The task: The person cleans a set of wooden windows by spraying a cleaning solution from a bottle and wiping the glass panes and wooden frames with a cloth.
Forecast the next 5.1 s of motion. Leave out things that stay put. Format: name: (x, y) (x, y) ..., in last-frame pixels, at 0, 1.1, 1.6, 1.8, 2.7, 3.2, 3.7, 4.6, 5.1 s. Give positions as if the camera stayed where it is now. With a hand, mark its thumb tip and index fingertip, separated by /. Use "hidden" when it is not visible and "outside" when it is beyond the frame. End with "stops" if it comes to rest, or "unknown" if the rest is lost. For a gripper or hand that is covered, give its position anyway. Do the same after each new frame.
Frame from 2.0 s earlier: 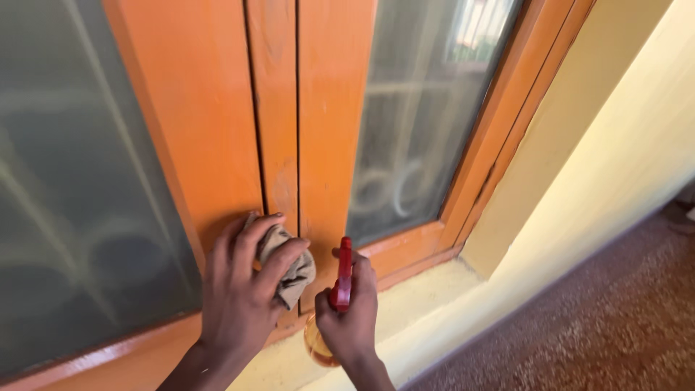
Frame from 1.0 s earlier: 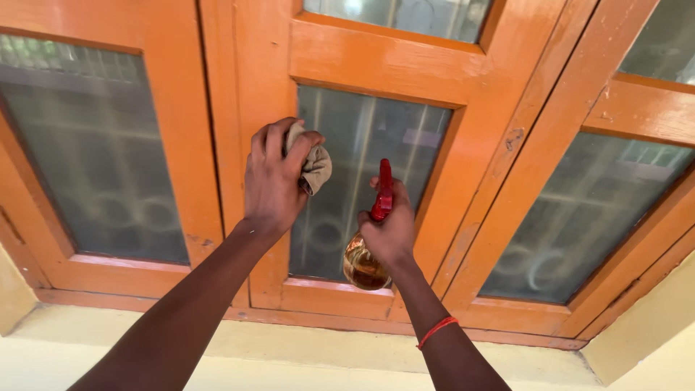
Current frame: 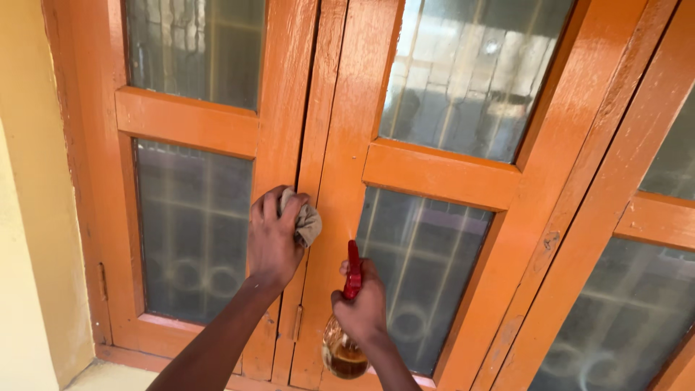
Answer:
amber spray bottle with red trigger: (349, 319) (428, 353) (468, 368) (484, 373) outside outside outside outside outside
grey-brown cloth: (301, 218) (345, 256) (377, 271) (384, 272) (390, 291) (377, 299) (347, 302) (293, 301) (285, 309)
left hand: (299, 237)/(306, 199) (342, 280)/(352, 239) (372, 293)/(386, 253) (379, 293)/(393, 253) (384, 312)/(398, 273) (370, 321)/(385, 281) (342, 321)/(354, 281) (291, 321)/(297, 282) (281, 329)/(291, 289)
right hand: (340, 292)/(346, 266) (423, 324)/(437, 295) (462, 342)/(475, 319) (477, 344)/(491, 322) (480, 383)/(491, 364) outside/(462, 366) (411, 390)/(420, 362) (340, 381)/(346, 354) outside/(327, 372)

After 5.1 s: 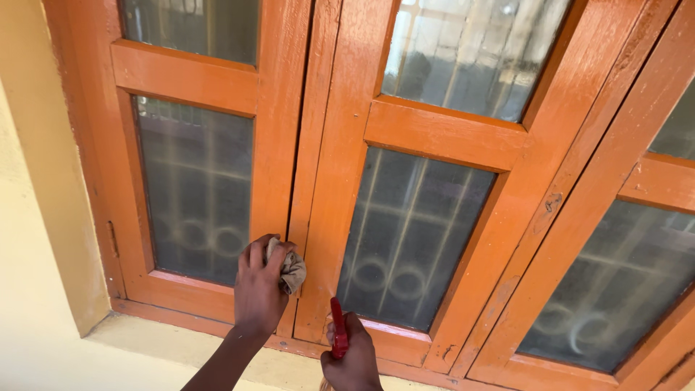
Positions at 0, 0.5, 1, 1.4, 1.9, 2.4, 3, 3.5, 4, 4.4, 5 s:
amber spray bottle with red trigger: (336, 358) outside outside outside outside outside outside outside outside outside outside
grey-brown cloth: (287, 266) (303, 278) (323, 284) (343, 286) (358, 292) (371, 304) (365, 318) (337, 313) (294, 307) (266, 303) (281, 307)
left hand: (284, 285)/(292, 248) (297, 300)/(307, 262) (320, 301)/(329, 266) (339, 303)/(349, 268) (353, 308)/(365, 274) (366, 320)/(379, 286) (357, 332)/(373, 300) (330, 328)/(345, 296) (285, 323)/(301, 288) (259, 321)/(273, 285) (276, 323)/(287, 288)
right hand: (326, 351)/(328, 326) (349, 384)/(352, 365) outside/(382, 372) outside/(405, 375) outside/(436, 383) outside outside outside outside outside outside/(327, 386)

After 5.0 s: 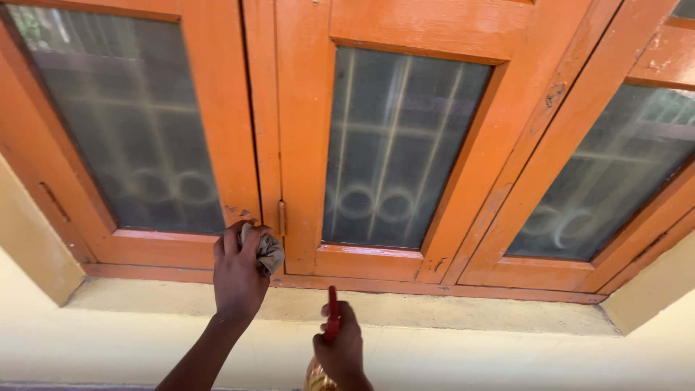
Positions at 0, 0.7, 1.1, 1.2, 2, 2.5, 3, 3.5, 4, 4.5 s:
amber spray bottle with red trigger: (327, 350) (462, 277) (488, 282) (487, 286) (473, 295) (477, 295) (477, 295) hidden hidden hidden
grey-brown cloth: (264, 250) (395, 241) (422, 253) (421, 257) (405, 267) (410, 264) (425, 237) (438, 153) (482, 86) (552, 47)
left hand: (262, 266)/(267, 230) (389, 255)/(403, 225) (416, 267)/(430, 239) (417, 270)/(429, 243) (403, 277)/(412, 253) (407, 275)/(417, 248) (426, 249)/(434, 217) (428, 173)/(454, 130) (463, 109)/(508, 28) (389, 18)/outside
right hand: (322, 335)/(326, 315) (460, 260)/(482, 245) (491, 265)/(516, 254) (492, 269)/(517, 261) (476, 281)/(499, 273) (464, 292)/(506, 279) (503, 276)/(527, 265) (489, 173)/(497, 163) (479, 82)/(494, 42) (530, 72)/(559, 18)

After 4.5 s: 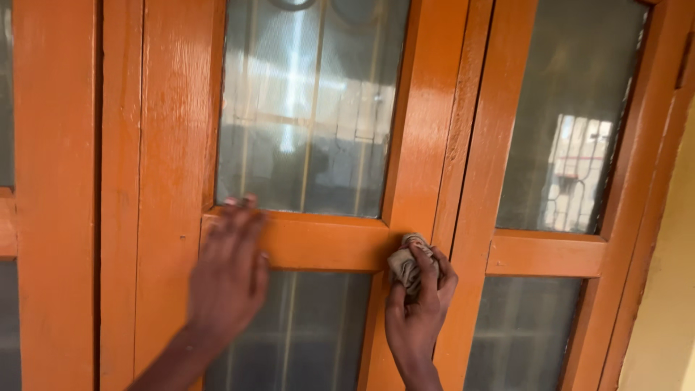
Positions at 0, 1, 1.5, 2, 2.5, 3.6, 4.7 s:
grey-brown cloth: (413, 268) (396, 280) (393, 272) (388, 270) (396, 320) (354, 259) (283, 244)
left hand: (260, 255)/(262, 216) (224, 260)/(219, 221) (223, 262)/(219, 222) (223, 263)/(217, 222) (223, 263)/(219, 223) (217, 266)/(216, 228) (255, 313)/(249, 251)
right hand: (402, 288)/(410, 246) (370, 285)/(388, 263) (366, 272)/(386, 253) (360, 282)/(368, 260) (381, 314)/(397, 295) (325, 266)/(337, 244) (258, 264)/(258, 232)

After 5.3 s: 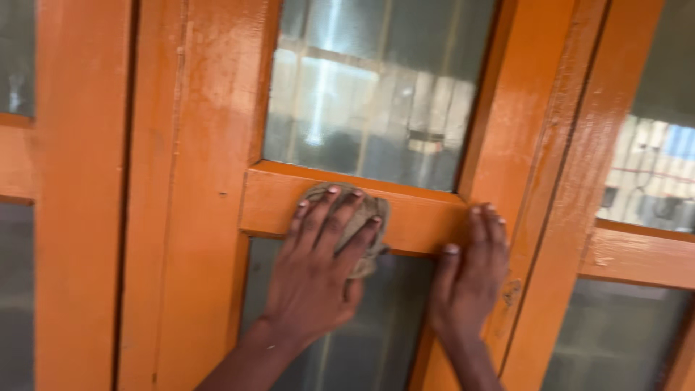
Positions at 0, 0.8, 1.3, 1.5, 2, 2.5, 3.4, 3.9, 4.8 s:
grey-brown cloth: (346, 228) (205, 279) (192, 277) (189, 338) (197, 196) (215, 358) (222, 333) (232, 308) (359, 278)
left hand: (352, 270)/(373, 219) (224, 310)/(215, 266) (206, 307)/(202, 270) (213, 366)/(207, 329) (210, 237)/(203, 198) (231, 380)/(232, 347) (236, 362)/(238, 327) (247, 334)/(248, 300) (345, 298)/(360, 267)
right hand: (450, 246)/(470, 210) (448, 247)/(467, 213) (446, 249)/(464, 219) (444, 251)/(462, 218) (443, 250)/(462, 217) (446, 252)/(465, 223) (444, 254)/(461, 222) (449, 259)/(463, 229) (369, 306)/(368, 279)

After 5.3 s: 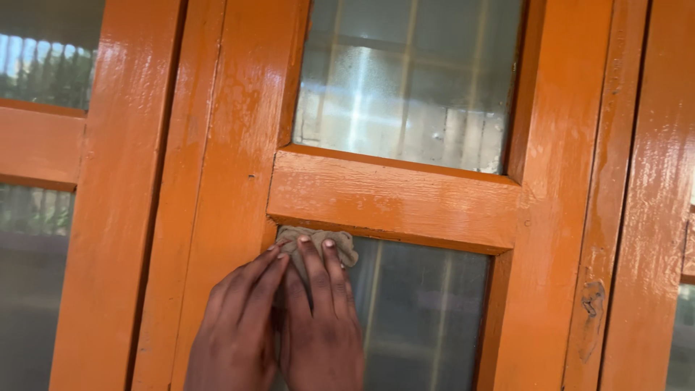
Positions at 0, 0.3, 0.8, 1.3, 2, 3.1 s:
grey-brown cloth: (315, 258) (310, 260) (417, 281) (297, 261) (447, 292) (442, 358)
left hand: (264, 306)/(282, 257) (242, 260)/(255, 212) (244, 266)/(256, 215) (230, 264)/(252, 221) (235, 269)/(251, 221) (238, 264)/(254, 224)
right hand: (289, 303)/(290, 258) (264, 306)/(268, 253) (363, 310)/(380, 267) (279, 303)/(276, 255) (401, 315)/(428, 264) (412, 349)/(428, 332)

